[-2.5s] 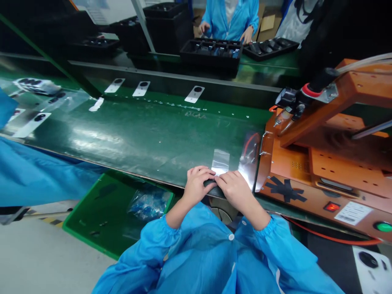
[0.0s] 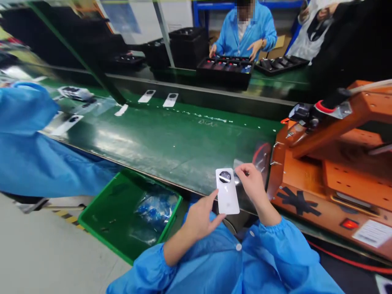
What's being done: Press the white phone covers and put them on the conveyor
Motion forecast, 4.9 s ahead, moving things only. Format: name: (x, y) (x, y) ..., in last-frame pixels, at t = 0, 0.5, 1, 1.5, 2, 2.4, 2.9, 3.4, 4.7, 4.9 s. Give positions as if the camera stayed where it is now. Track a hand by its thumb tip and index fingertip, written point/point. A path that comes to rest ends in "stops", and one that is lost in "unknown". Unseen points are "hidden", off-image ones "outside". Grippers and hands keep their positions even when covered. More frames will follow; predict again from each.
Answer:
white phone cover: (227, 191) (227, 189) (227, 190) (227, 190) (227, 190) (227, 190) (226, 190) (234, 199) (366, 210) (358, 196)
small clear protective film: (232, 171) (224, 175) (223, 176) (223, 175) (223, 176) (224, 176) hidden hidden hidden hidden
left hand: (223, 216)/(219, 190) (230, 217)/(226, 193) stops
right hand: (236, 167)/(236, 173) (228, 172)/(227, 175) (228, 172)/(226, 176) (229, 172)/(228, 175) (229, 173)/(227, 176) (232, 178)/(231, 173) (235, 213)/(227, 203) (238, 221)/(236, 211) (374, 242)/(377, 228) (370, 219)/(359, 203)

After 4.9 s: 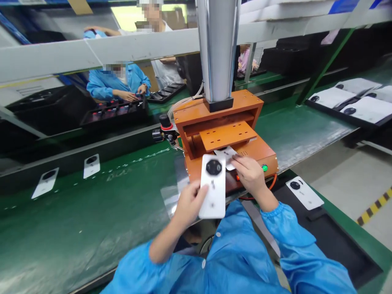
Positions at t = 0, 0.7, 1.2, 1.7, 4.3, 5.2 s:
white phone cover: (213, 186) (225, 210) (223, 204) (222, 208) hidden hidden
white phone cover: (45, 183) (45, 183) (45, 183) (45, 183) (131, 211) (127, 216)
left hand: (211, 184)/(211, 190) (215, 223)/(214, 229) (215, 216)/(212, 223) (216, 219)/(214, 225) (130, 224)/(122, 216) (170, 197)/(168, 189)
right hand: (238, 166)/(229, 161) (219, 170)/(220, 158) (269, 183)/(269, 171) (265, 189)/(266, 178) unknown

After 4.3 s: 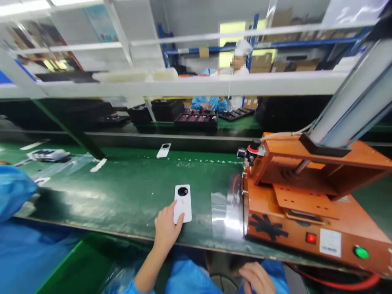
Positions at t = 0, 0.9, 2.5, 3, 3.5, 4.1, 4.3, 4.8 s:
white phone cover: (183, 203) (182, 206) (167, 196) stops
white phone cover: (164, 150) (164, 150) (164, 150) (175, 153) (187, 155) (205, 235) (209, 238) (212, 236)
small clear protective film: hidden hidden hidden hidden hidden (213, 221) (210, 214) (200, 217)
left hand: (181, 214)/(177, 203) (217, 211)/(217, 203) (170, 198)/(172, 193) unknown

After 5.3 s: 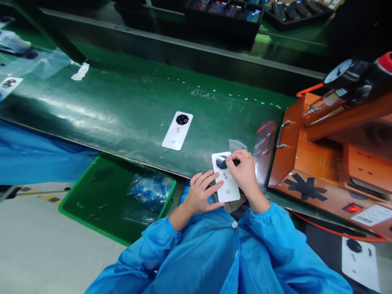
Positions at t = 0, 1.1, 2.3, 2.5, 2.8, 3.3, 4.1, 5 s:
white phone cover: hidden hidden hidden hidden outside (354, 209) (278, 230) (280, 234)
white phone cover: (225, 176) (226, 176) (314, 203) (366, 194) (352, 188) (373, 185) (345, 170) (345, 171)
left hand: (224, 203)/(223, 183) (224, 203)/(222, 183) (264, 204)/(277, 182) (328, 195)/(338, 182) outside (369, 208)/(345, 204) (277, 227)/(266, 231) (280, 231)/(267, 233)
right hand: (229, 159)/(227, 162) (230, 158)/(229, 161) (311, 229)/(314, 219) (361, 222)/(365, 206) (356, 205)/(354, 187) (381, 204)/(377, 182) (365, 188)/(358, 168) unknown

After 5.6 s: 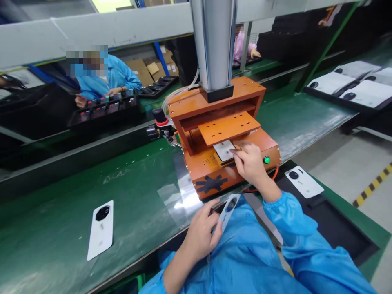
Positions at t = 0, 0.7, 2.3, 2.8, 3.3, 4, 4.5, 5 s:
white phone cover: (228, 212) (227, 199) hidden hidden hidden hidden hidden hidden
white phone cover: (101, 229) (101, 229) (101, 229) (101, 229) (101, 229) (103, 220) (155, 222) (161, 217)
small clear protective film: hidden hidden hidden hidden (159, 184) (164, 203) (148, 204) (137, 217)
left hand: (220, 222)/(221, 227) (219, 212)/(218, 218) (146, 205)/(151, 202) (164, 187)/(163, 180) (161, 185)/(162, 183) (120, 219)/(104, 215) (172, 241)/(158, 225) (176, 235)/(160, 221)
right hand: (238, 157)/(233, 155) (270, 176)/(268, 161) (258, 201)/(253, 201) (178, 212)/(169, 214) (157, 185)/(160, 185) (165, 199)/(169, 199) (149, 200)/(155, 200) (138, 210)/(141, 213)

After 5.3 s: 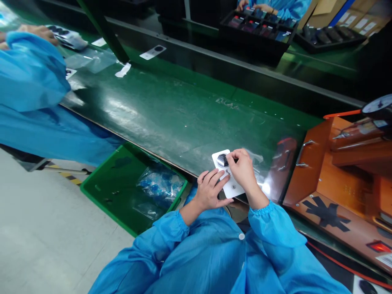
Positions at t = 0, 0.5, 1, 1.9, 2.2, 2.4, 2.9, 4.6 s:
white phone cover: (228, 174) (227, 175) (226, 174) (252, 204) (304, 243) (338, 268) (313, 245) outside
left hand: (231, 200)/(228, 178) (231, 200)/(228, 178) (232, 199)/(228, 178) (230, 206)/(232, 175) (276, 209)/(288, 179) (309, 223)/(325, 198) (305, 212)/(329, 202) (324, 211)/(331, 206)
right hand: (228, 155)/(227, 160) (229, 155)/(227, 159) (230, 156)/(228, 159) (278, 234)/(271, 218) outside/(338, 284) outside outside/(345, 292) outside

